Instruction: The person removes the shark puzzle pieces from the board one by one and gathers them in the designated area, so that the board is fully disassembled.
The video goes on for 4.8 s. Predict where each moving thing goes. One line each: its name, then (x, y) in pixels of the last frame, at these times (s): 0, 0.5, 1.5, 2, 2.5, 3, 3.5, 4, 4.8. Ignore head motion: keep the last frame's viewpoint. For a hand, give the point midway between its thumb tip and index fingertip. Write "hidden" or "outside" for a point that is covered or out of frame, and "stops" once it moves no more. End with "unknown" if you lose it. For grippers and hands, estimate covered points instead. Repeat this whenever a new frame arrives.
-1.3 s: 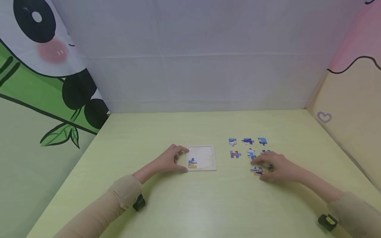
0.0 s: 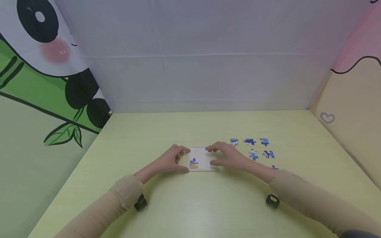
blue and orange puzzle corner piece: (194, 163) (194, 163) (194, 164) (196, 163) (198, 165) (202, 167) (208, 167) (216, 167) (235, 169)
right hand: (202, 156) (191, 159) (189, 163) (191, 163) (193, 164) (197, 166) (203, 166) (211, 167) (230, 169)

